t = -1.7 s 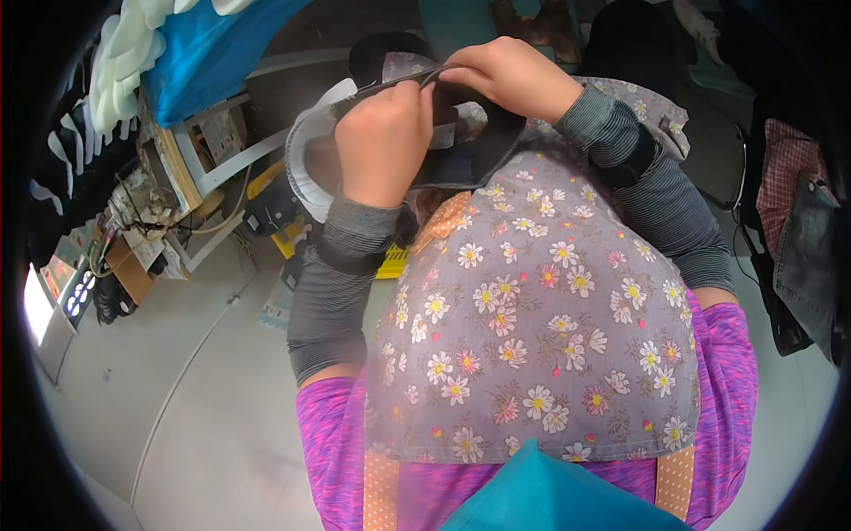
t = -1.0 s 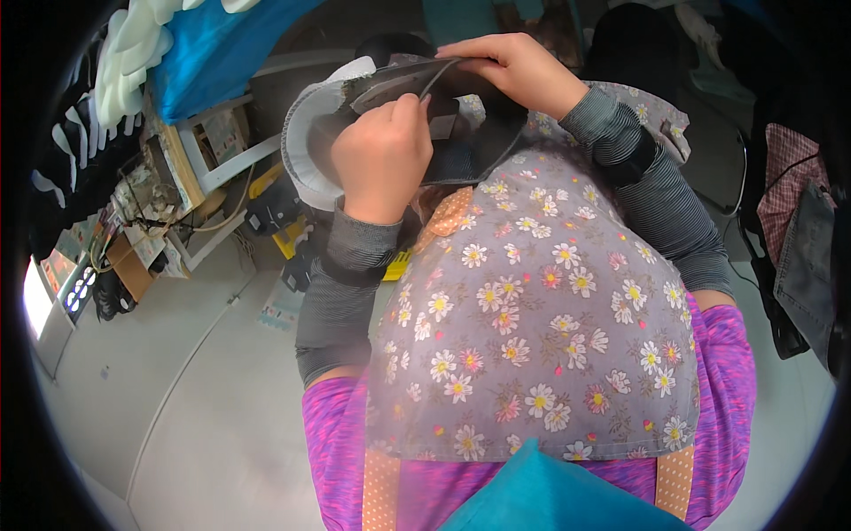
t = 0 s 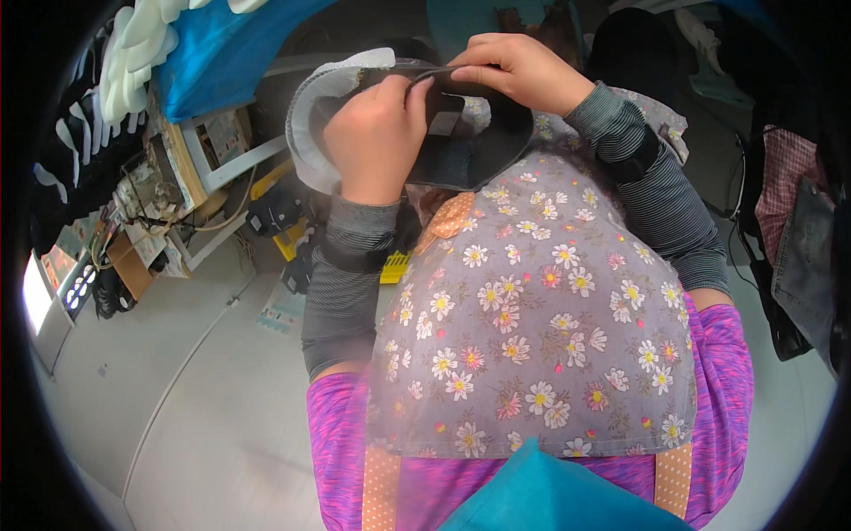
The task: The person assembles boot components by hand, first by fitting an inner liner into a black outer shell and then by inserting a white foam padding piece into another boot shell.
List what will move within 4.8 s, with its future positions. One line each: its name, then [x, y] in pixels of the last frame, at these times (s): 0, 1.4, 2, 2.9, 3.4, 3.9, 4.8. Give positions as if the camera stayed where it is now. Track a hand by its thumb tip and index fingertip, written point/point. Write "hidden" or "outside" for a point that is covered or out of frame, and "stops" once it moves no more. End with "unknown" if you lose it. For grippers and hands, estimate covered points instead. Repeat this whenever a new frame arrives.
black boot shell with liner: [425, 126] [412, 107] [415, 113] [420, 116] [417, 115] [418, 84] [495, 104]
left hand: [426, 85]/[410, 85] [351, 74]/[324, 85] [352, 71]/[331, 75] [308, 70]/[268, 100] [303, 73]/[274, 97] [306, 55]/[316, 28] [418, 131]/[425, 98]
right hand: [462, 77]/[457, 68] [438, 65]/[444, 57] [409, 54]/[446, 60] [463, 99]/[470, 76] [421, 60]/[461, 65] [472, 31]/[488, 33] [490, 115]/[456, 77]

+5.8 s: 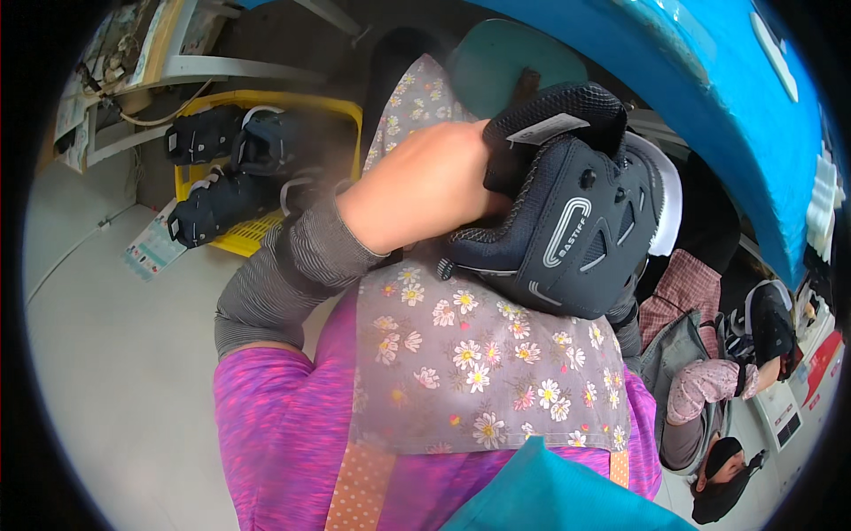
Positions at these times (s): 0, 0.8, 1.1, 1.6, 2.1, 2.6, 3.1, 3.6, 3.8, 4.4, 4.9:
black boot shell with liner: [572, 206] [580, 200] [545, 122] [397, 50] outside outside [463, 20] outside outside [318, 210] [365, 223]
left hand: [497, 197]/[504, 162] [501, 169]/[528, 113] [440, 128]/[471, 105] [423, 32]/[472, 36] [470, 15]/[509, 29] [440, 20]/[456, 9] [466, 96]/[454, 64] [441, 44]/[438, 14] outside/[460, 5] [383, 10]/[431, 12] outside/[491, 25]
right hand: [548, 225]/[530, 182] [560, 220]/[561, 190] [601, 183]/[638, 182] [552, 155]/[575, 105] [615, 94]/[659, 76] [555, 100]/[583, 64] [636, 92]/[684, 63] [535, 107]/[574, 75] [525, 130]/[556, 85] [531, 100]/[589, 66] [501, 136]/[550, 69]

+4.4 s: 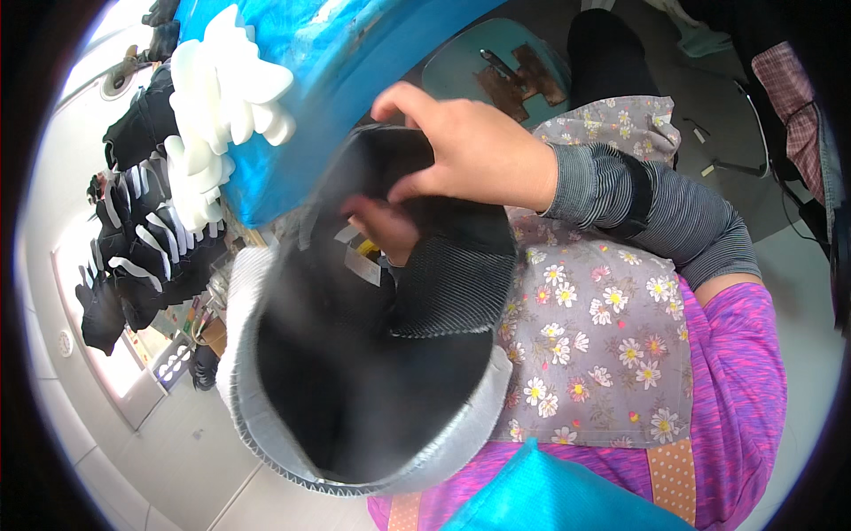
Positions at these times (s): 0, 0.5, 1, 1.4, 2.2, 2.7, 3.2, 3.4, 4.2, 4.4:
black boot shell with liner: [372, 319] [385, 315] [396, 319] [437, 297] [489, 340] [495, 341] [472, 326] [451, 285] [568, 157] [562, 170]
left hand: [326, 208]/[362, 155] [300, 212]/[367, 150] [332, 213]/[358, 154] [306, 212]/[326, 155] [340, 241]/[400, 201] [340, 272]/[384, 213] [306, 281]/[331, 189] [383, 179]/[385, 139] [529, 185]/[502, 176] [509, 186]/[493, 175]
right hand: [397, 185]/[394, 121] [419, 210]/[394, 147] [379, 168]/[395, 139] [432, 200]/[422, 136] [422, 220]/[416, 194] [398, 226]/[405, 189] [413, 224]/[426, 179] [394, 164]/[414, 115] [520, 122]/[502, 122] [509, 137]/[493, 118]

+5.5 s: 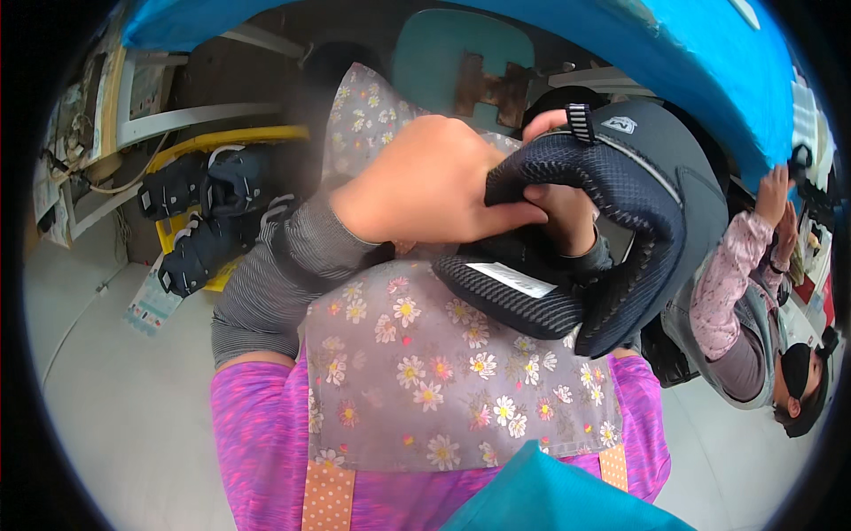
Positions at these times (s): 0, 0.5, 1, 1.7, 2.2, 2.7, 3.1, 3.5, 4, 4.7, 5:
black boot shell with liner: [605, 226] [611, 242] [601, 239] [584, 221] [614, 232] [612, 226] [615, 226] [621, 225] [645, 219] [622, 214] [644, 232]
left hand: [515, 210]/[504, 185] [520, 223]/[510, 198] [516, 244]/[491, 212] [491, 219]/[476, 197] [553, 182]/[526, 166] [567, 186]/[500, 166] [566, 228]/[522, 194] [563, 233]/[532, 204] [577, 226]/[527, 198] [564, 237]/[527, 190] [528, 195]/[526, 174]
right hand: [531, 132]/[537, 117] [768, 90]/[767, 83] [752, 74]/[744, 57] [676, 75]/[679, 44] [626, 137]/[598, 101] [648, 132]/[598, 113] [619, 180]/[587, 145] [572, 164]/[561, 124] [657, 104]/[631, 63] [609, 144]/[579, 116] [618, 123]/[594, 99]

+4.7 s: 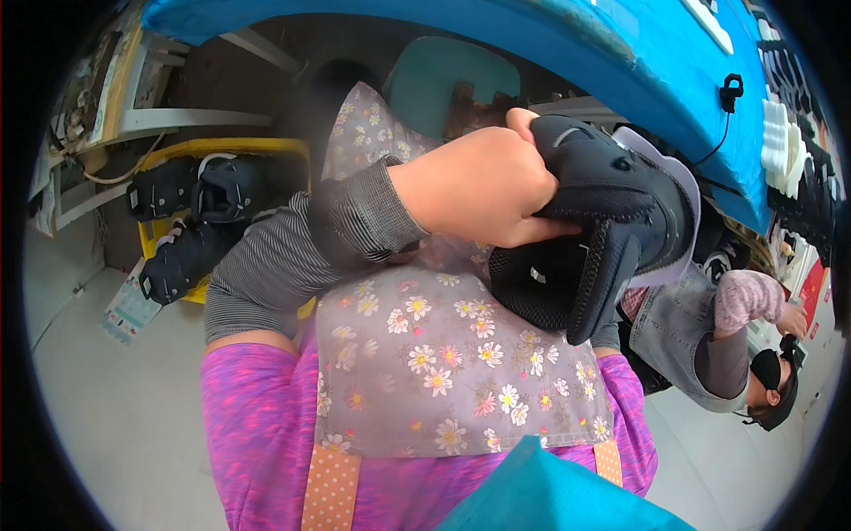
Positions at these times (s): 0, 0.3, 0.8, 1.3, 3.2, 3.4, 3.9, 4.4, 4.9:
black boot shell with liner: [598, 219] [618, 235] [612, 221] [627, 211] [619, 113] [615, 166] [579, 142] [369, 117] [251, 282]
left hand: [549, 241]/[516, 201] [517, 206]/[515, 188] [519, 172]/[509, 150] [525, 170]/[515, 149] [537, 160]/[496, 40] [549, 157]/[535, 86] [502, 161]/[486, 100] [325, 215]/[299, 177] [267, 290]/[259, 308]
right hand: [587, 161]/[562, 139] [594, 143]/[574, 125] [561, 134]/[546, 126] [618, 179]/[599, 145] [538, 173]/[524, 128] [575, 170]/[560, 131] [534, 151]/[533, 110] [422, 184]/[409, 137] [437, 188]/[425, 169]

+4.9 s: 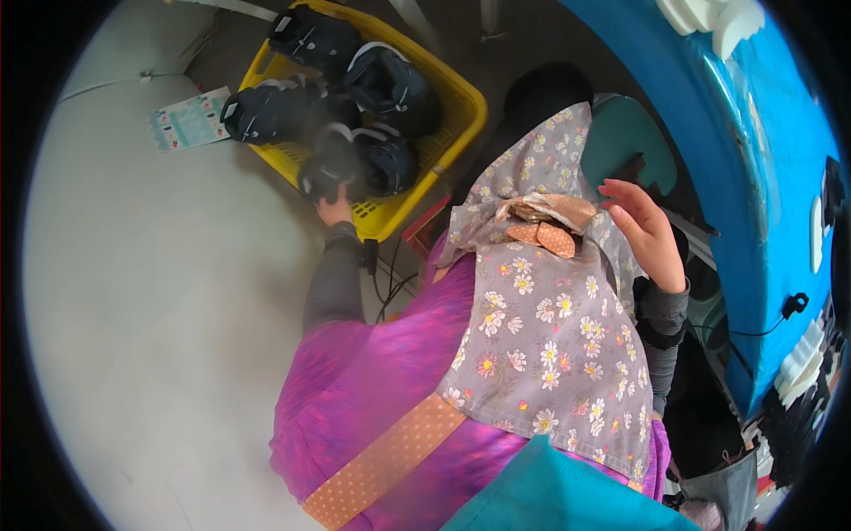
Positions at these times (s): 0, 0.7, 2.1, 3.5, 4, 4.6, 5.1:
black boot shell with liner: [332, 166] [365, 163] [371, 158] [375, 168] [380, 157] [389, 150] hidden
left hand: [343, 183]/[321, 194] [375, 167]/[358, 173] [388, 160]/[375, 171] [397, 188]/[380, 186] [411, 177]/[399, 182] [403, 158]/[386, 163] [658, 22]/[681, 10]
right hand: [614, 210]/[608, 187] [604, 230]/[605, 208] [598, 241]/[604, 223] [592, 234]/[599, 220] [593, 231]/[600, 220] [583, 224]/[589, 216] [581, 222]/[582, 213]

